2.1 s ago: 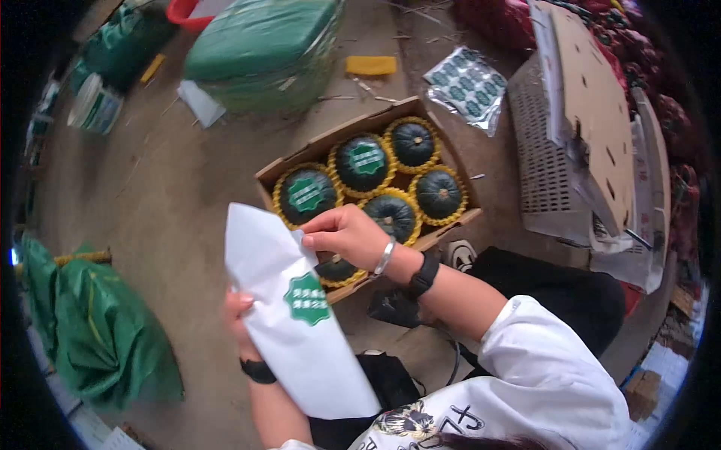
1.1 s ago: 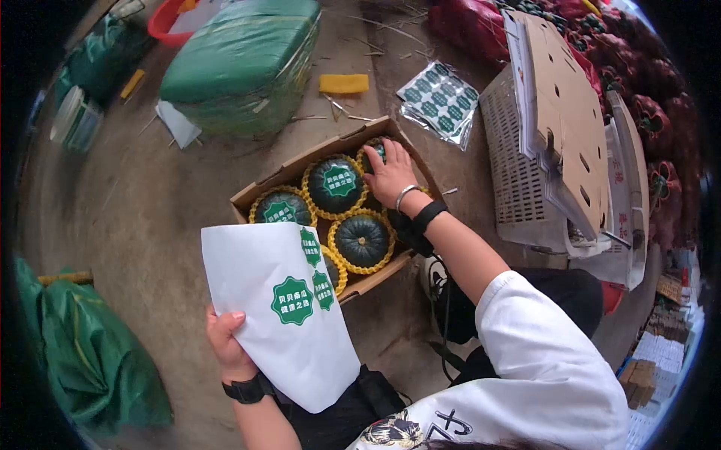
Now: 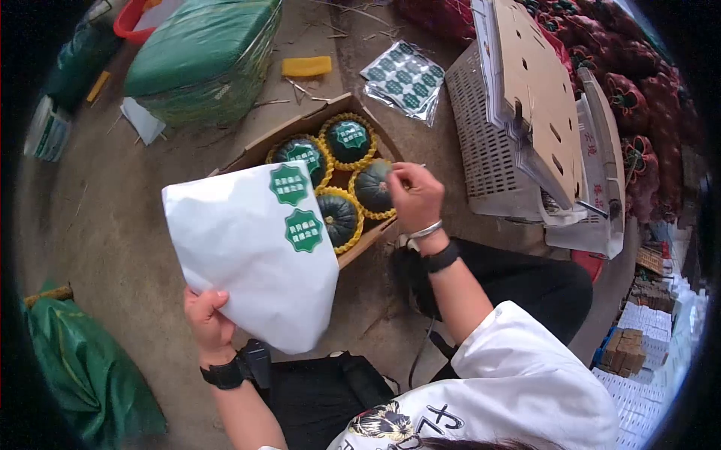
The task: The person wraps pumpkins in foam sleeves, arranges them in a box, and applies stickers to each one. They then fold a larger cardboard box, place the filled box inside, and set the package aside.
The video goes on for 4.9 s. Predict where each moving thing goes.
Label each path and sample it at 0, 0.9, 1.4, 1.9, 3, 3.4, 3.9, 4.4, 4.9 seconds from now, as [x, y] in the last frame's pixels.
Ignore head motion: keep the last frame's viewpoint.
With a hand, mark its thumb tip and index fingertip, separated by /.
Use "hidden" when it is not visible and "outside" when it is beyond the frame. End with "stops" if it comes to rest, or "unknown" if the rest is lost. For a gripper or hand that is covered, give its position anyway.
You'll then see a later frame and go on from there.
white sticker backing sheet: [257, 253] [235, 287] [273, 269] [283, 304] [283, 306] [235, 288] [235, 283] [248, 282] [261, 285]
green label sticker: [288, 183] [253, 204] [230, 218] [246, 251] [256, 233] [318, 211] [325, 216] [331, 220] [331, 220]
green label sticker: [303, 231] [277, 256] [262, 272] [271, 299] [270, 290] [219, 278] [219, 276] [235, 282] [245, 273]
left hand: [221, 295]/[218, 256] [201, 319]/[202, 268] [214, 283]/[231, 265] [238, 287]/[247, 272] [239, 281]/[247, 276] [192, 279]/[204, 283] [190, 280]/[202, 276] [207, 277]/[189, 258] [237, 312]/[209, 259]
right hand: [393, 172]/[396, 172] [278, 246]/[270, 226] [248, 284]/[249, 192] [252, 281]/[241, 258] [271, 237]/[273, 235] [327, 221]/[330, 220] [323, 231]/[308, 203] [250, 325]/[225, 301] [252, 297]/[248, 285]

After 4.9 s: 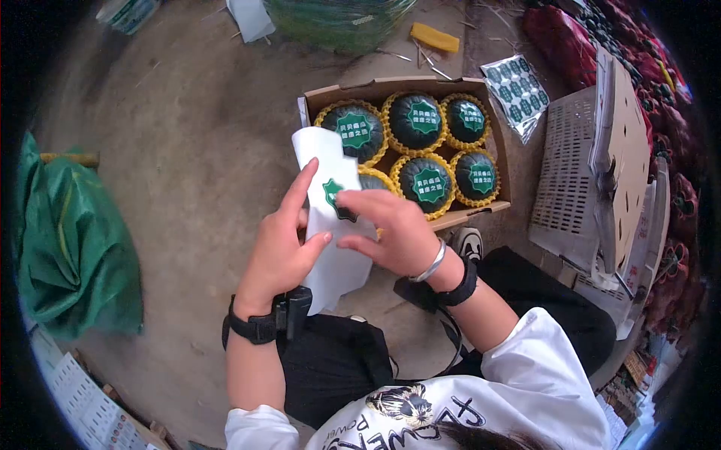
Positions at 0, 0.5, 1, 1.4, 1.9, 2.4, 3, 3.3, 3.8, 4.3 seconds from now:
white sticker backing sheet: [333, 219] [290, 204] [275, 195] [271, 178] [220, 173] [213, 87] stops
printed cardboard box lid: [625, 157] [625, 157] [625, 157] [625, 157] [625, 157] [625, 157] [638, 151] [648, 157] [86, 120] [148, 379]
green label sticker: [337, 199] [399, 155] [371, 177] [351, 193] [372, 201] stops
left hand: [317, 236]/[313, 165] [264, 222]/[251, 165] [250, 209]/[228, 169] [244, 185]/[245, 176] [193, 181]/[195, 178] [274, 137]/[280, 137] [271, 142]/[274, 141] [268, 144]/[271, 141] unknown
right hand: [347, 225]/[346, 211] [408, 171]/[412, 171] [355, 211]/[346, 186] [348, 228]/[333, 195] [369, 228]/[357, 184] [658, 238]/[665, 219] [617, 240]/[621, 240] [673, 195]/[678, 177] outside [318, 369]/[301, 216]

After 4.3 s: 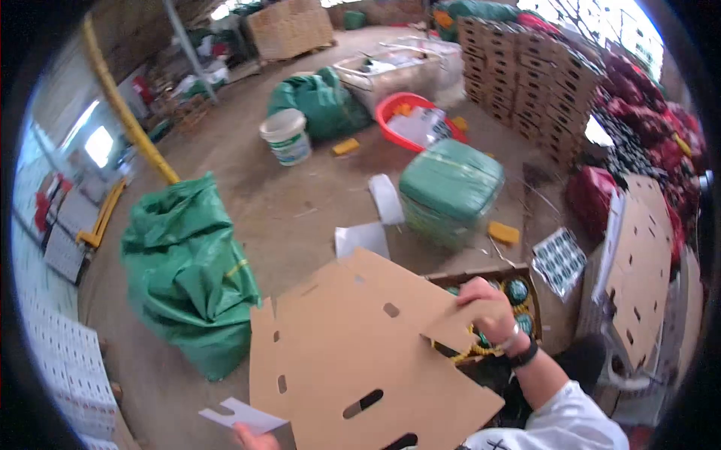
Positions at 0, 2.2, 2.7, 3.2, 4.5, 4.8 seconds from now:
printed cardboard box lid: [360, 360] [360, 360] hidden hidden [403, 242] [494, 227]
left hand: [247, 422]/[243, 413] [315, 348]/[299, 329] unknown
right hand: [462, 318]/[462, 302] [365, 321]/[355, 320] unknown

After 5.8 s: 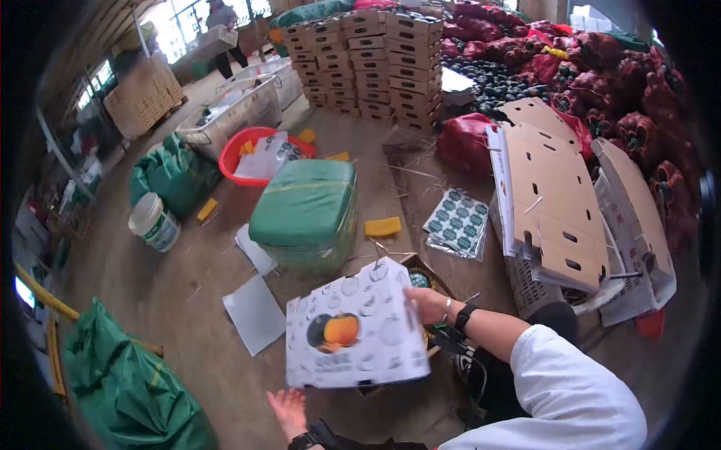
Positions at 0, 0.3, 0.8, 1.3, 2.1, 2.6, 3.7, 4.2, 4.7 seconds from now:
printed cardboard box lid: [351, 328] [361, 328] [363, 331] [369, 335] [373, 331] [370, 339] [389, 325] hidden hidden
left hand: [265, 391]/[281, 387] [285, 361]/[297, 355] [308, 381]/[321, 370] [331, 384]/[345, 377] [316, 365]/[326, 358] [333, 366]/[309, 365] [333, 366]/[311, 350] unknown
right hand: [404, 289]/[396, 297] [416, 283]/[407, 286] [413, 301]/[401, 283] [415, 291]/[405, 286] [423, 271]/[417, 277] [426, 290]/[421, 295] [446, 314]/[438, 323] unknown

